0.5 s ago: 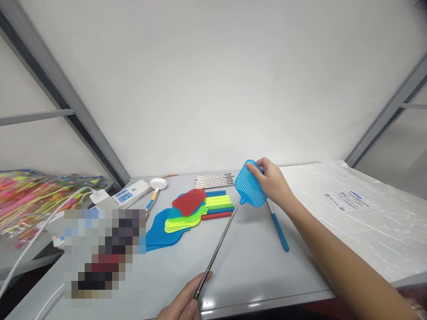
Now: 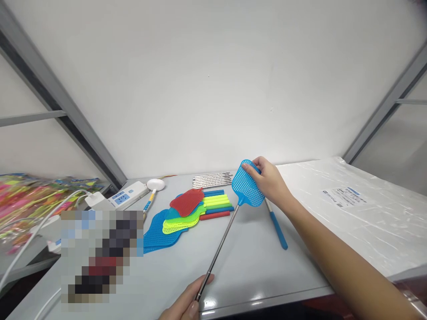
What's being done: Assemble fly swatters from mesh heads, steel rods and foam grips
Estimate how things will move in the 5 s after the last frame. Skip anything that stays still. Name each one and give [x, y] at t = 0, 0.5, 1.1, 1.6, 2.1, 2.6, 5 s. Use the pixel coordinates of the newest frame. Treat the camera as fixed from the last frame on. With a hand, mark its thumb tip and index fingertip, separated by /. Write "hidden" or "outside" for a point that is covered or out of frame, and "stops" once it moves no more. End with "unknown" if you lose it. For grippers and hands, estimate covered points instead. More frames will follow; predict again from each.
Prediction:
blue mesh swatter head: [248, 184] [256, 177] [249, 184] [242, 188] [237, 193] [245, 187] [405, 170]
steel rod with blue grip: hidden hidden [217, 231] [223, 223] [222, 221] [221, 223] [249, 281]
right hand: [245, 164]/[251, 170] [254, 159]/[260, 166] [245, 165]/[251, 172] [238, 169]/[245, 176] [234, 172]/[242, 180] [244, 166]/[248, 173] [302, 224]/[291, 229]

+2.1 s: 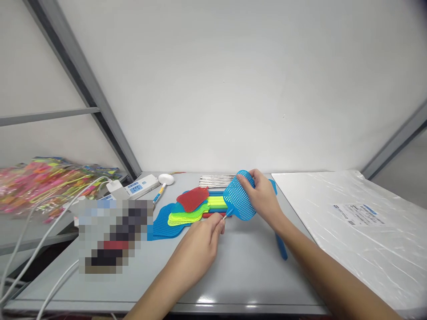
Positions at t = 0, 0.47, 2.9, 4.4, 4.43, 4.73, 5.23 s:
blue mesh swatter head: [240, 196] [248, 190] [417, 191] outside [424, 240] outside [398, 260]
steel rod with blue grip: [222, 220] [221, 222] [242, 281] [240, 270] [236, 269] [224, 264] [199, 257]
left hand: [222, 221]/[224, 235] [221, 224]/[225, 235] outside [108, 314]/[118, 304] [104, 311]/[112, 301] [46, 243]/[49, 249] outside
right hand: [239, 174]/[246, 183] [249, 170]/[253, 177] [301, 234]/[290, 237] [330, 232]/[330, 243] [334, 232]/[340, 242] [345, 238]/[355, 253] [303, 227]/[290, 237]

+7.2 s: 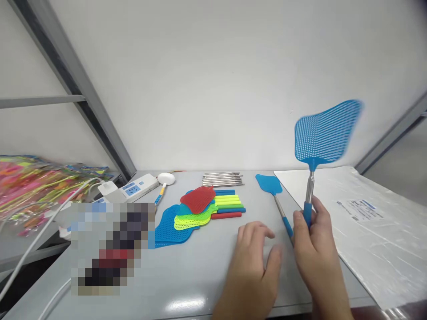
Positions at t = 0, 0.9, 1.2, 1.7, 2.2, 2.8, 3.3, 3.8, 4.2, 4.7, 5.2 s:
blue mesh swatter head: [325, 135] [280, 185] [280, 184] [278, 183] stops
steel rod with blue grip: [308, 203] [286, 215] [284, 215] stops
red foam grip: [227, 215] [227, 215] [227, 215] [227, 215] [227, 215] [231, 230] [245, 241] [215, 262] [215, 265] [230, 278] [220, 268]
telescopic steel rod: hidden hidden hidden hidden hidden hidden hidden [269, 232] [266, 253] [261, 274] [249, 262]
left hand: [277, 248]/[281, 241] [291, 264]/[289, 239] [282, 257]/[286, 236] [282, 242]/[290, 239] [280, 244]/[277, 233] [227, 238]/[230, 232] [231, 247]/[238, 247] [222, 267]/[208, 278] [224, 270]/[207, 281] [237, 287]/[224, 286] [213, 256]/[217, 254]
right hand: [296, 216]/[310, 196] [290, 222]/[285, 210] [289, 223]/[284, 210] [289, 223]/[283, 209] [289, 217]/[287, 207] [239, 186]/[235, 187] [238, 184]/[241, 186] [290, 228]/[296, 224] [279, 246]/[287, 251] [258, 275]/[266, 277] [256, 262]/[253, 264]

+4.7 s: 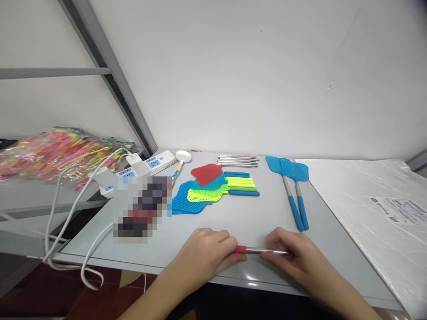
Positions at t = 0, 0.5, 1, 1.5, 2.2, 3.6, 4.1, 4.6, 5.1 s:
red foam grip: [237, 250] [228, 240] [203, 239] [199, 234] [168, 245] hidden hidden hidden hidden
telescopic steel rod: [268, 252] [257, 239] [232, 243] [220, 229] [168, 198] [227, 230] stops
red mesh swatter head: [207, 173] [207, 173] [207, 173] [207, 173] [204, 176] [279, 184] [270, 189] stops
left hand: [243, 258]/[230, 255] [223, 228]/[226, 227] [181, 199]/[202, 215] [180, 200]/[195, 221] [169, 201]/[175, 219] [227, 235]/[232, 253] stops
right hand: [265, 252]/[273, 255] [265, 241]/[260, 242] [245, 241]/[248, 251] [232, 222]/[236, 232] [197, 177]/[196, 163] [300, 181]/[290, 187] [292, 184]/[283, 191] stops

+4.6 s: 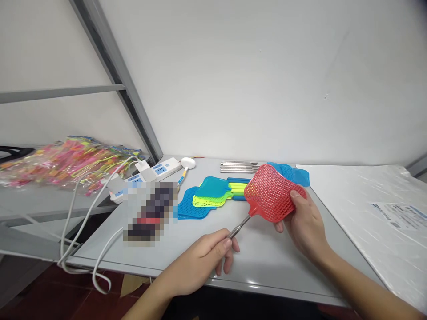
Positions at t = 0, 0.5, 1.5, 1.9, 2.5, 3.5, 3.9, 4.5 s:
red foam grip: hidden hidden hidden [174, 291] [166, 291] hidden hidden hidden
telescopic steel rod: [232, 234] [233, 233] [228, 236] [227, 235] [226, 233] [325, 300] [310, 265] [271, 232]
red mesh swatter head: [273, 193] [273, 193] [265, 196] [261, 199] [264, 195] [351, 192] [339, 200] [288, 194]
left hand: [232, 239]/[238, 254] [231, 238]/[238, 254] [226, 238]/[235, 257] [224, 236]/[234, 260] [223, 238]/[230, 262] [326, 275]/outside [314, 267]/[323, 308] [275, 232]/[279, 249]
right hand: [291, 190]/[283, 195] [291, 190]/[284, 193] [267, 191]/[259, 186] [262, 197]/[259, 200] [267, 192]/[259, 189] [347, 227]/[352, 259] [324, 234]/[330, 266] [274, 210]/[288, 237]

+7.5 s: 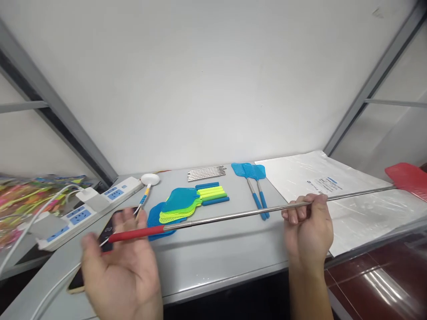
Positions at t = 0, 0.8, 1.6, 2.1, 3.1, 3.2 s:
red foam grip: [137, 234] [8, 299] [107, 238] [98, 255] [117, 251] [126, 255]
telescopic steel rod: [267, 211] [211, 229] [251, 213] [247, 213] [234, 221] [227, 225]
red mesh swatter head: [410, 180] [317, 167] [346, 184] [335, 177] [332, 195] [318, 194]
left hand: [102, 229]/[102, 226] [173, 226]/[170, 266] [128, 230]/[146, 229] [123, 241]/[142, 235] [136, 241]/[153, 239] [143, 243]/[159, 239]
right hand: [319, 195]/[305, 202] [276, 196]/[268, 202] [312, 194]/[305, 200] [276, 199]/[267, 204] [278, 203]/[268, 212] [267, 209]/[255, 216]

